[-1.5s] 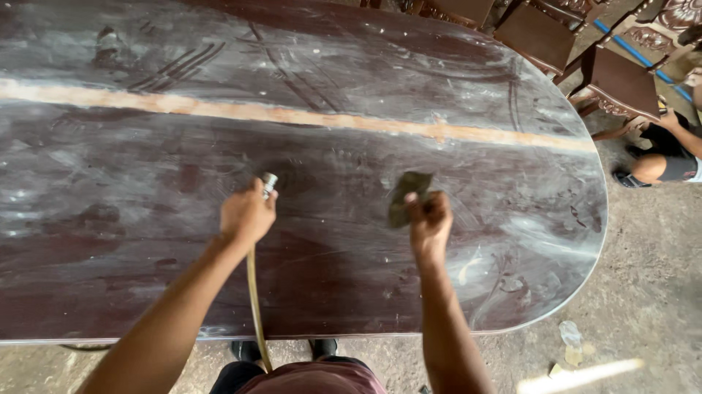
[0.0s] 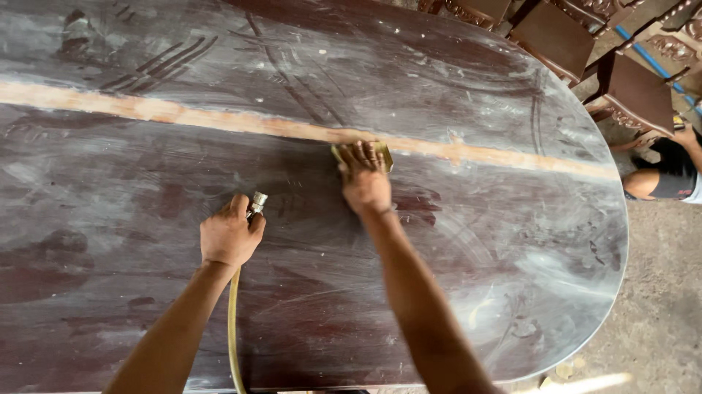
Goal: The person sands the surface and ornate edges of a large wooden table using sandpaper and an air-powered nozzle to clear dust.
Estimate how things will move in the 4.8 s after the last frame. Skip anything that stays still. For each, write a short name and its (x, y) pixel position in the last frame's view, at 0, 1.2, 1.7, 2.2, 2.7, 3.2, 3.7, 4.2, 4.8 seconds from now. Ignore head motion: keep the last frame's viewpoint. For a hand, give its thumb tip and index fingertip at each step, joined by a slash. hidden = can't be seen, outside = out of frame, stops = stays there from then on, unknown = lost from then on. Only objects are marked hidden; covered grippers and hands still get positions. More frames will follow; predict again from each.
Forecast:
olive-yellow sandpaper sheet: (364, 156) (397, 152) (427, 157) (452, 155) (422, 166) (375, 163) (389, 161) (399, 162) (477, 179)
metal air nozzle with yellow hose: (257, 205) (251, 204) (246, 206) (248, 207) (255, 209) (249, 213) (240, 212) (246, 208) (245, 207)
left hand: (257, 212)/(245, 214) (248, 213)/(236, 214) (247, 214)/(233, 213) (247, 216)/(234, 216) stops
right hand: (363, 165)/(359, 146) (402, 170)/(395, 150) (401, 166)/(402, 140) (374, 165)/(376, 146) (344, 176)/(340, 150) (339, 165)/(340, 143) (366, 162)/(368, 142) (396, 175)/(390, 153) (443, 166)/(447, 148)

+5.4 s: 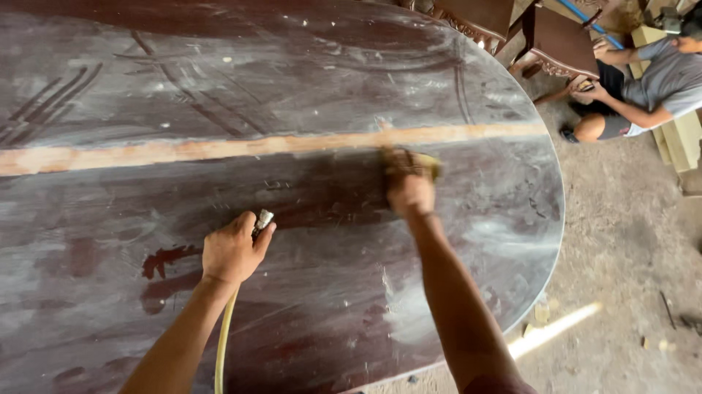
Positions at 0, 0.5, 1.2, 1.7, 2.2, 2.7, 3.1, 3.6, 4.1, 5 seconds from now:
olive-yellow sandpaper sheet: (415, 165) (405, 176) (418, 182) (430, 172) (432, 166) (454, 172) (423, 158) (416, 157) (366, 161) (413, 159)
right hand: (398, 180)/(394, 161) (389, 178)/(390, 161) (392, 175)/(394, 158) (398, 175)/(397, 156) (425, 163)/(423, 159) (412, 165)/(424, 149) (396, 169)/(395, 145) (383, 170)/(384, 155) (353, 171)/(353, 159) (370, 172)/(367, 156)

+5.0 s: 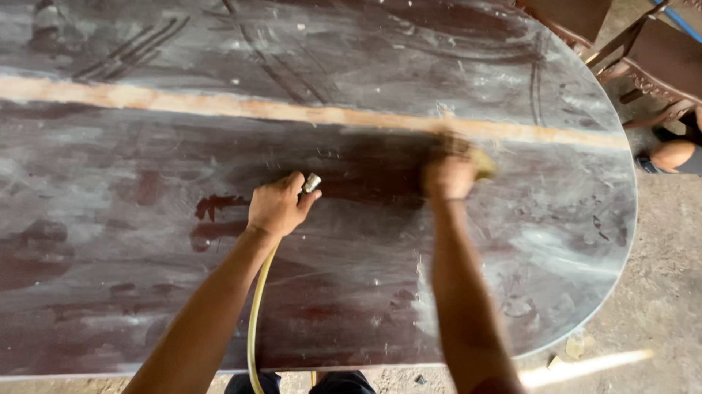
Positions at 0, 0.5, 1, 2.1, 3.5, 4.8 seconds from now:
olive-yellow sandpaper sheet: (466, 159) (501, 277) (265, 269) outside outside (22, 364)
metal air nozzle with yellow hose: (311, 184) (134, 304) outside outside outside outside
left hand: (318, 195)/(298, 193) (143, 312)/(132, 318) outside outside outside outside
right hand: (419, 164)/(419, 148) (414, 220)/(424, 197) (238, 287)/(241, 260) outside outside (16, 345)/(19, 321)

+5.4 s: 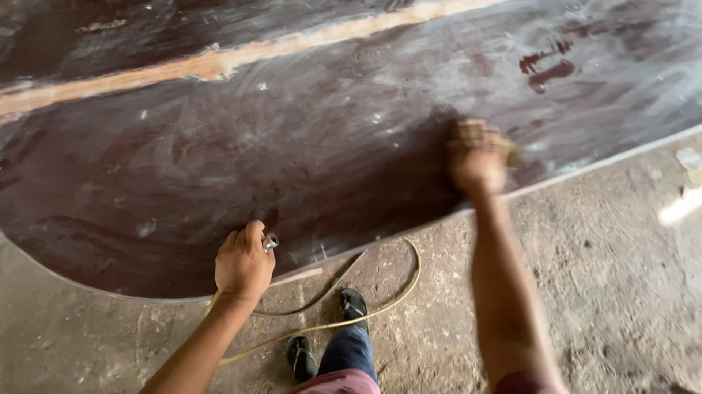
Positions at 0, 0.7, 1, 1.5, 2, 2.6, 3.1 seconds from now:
olive-yellow sandpaper sheet: (486, 144) (568, 126) (360, 200) (491, 173) (529, 129) (394, 218) hidden
metal air nozzle with yellow hose: (269, 242) (259, 237) (250, 242) (248, 238) (207, 247) (227, 278) (254, 296)
left hand: (265, 238)/(261, 233) (255, 235)/(252, 226) (249, 239)/(245, 230) (243, 234)/(239, 231) (210, 250)/(201, 238) (248, 262)/(243, 267) (272, 279)/(261, 285)
right hand: (459, 145)/(465, 120) (516, 121)/(536, 102) (371, 213)/(355, 183) (473, 177)/(477, 149) (509, 127)/(500, 117) (368, 232)/(364, 214) (415, 231)/(400, 238)

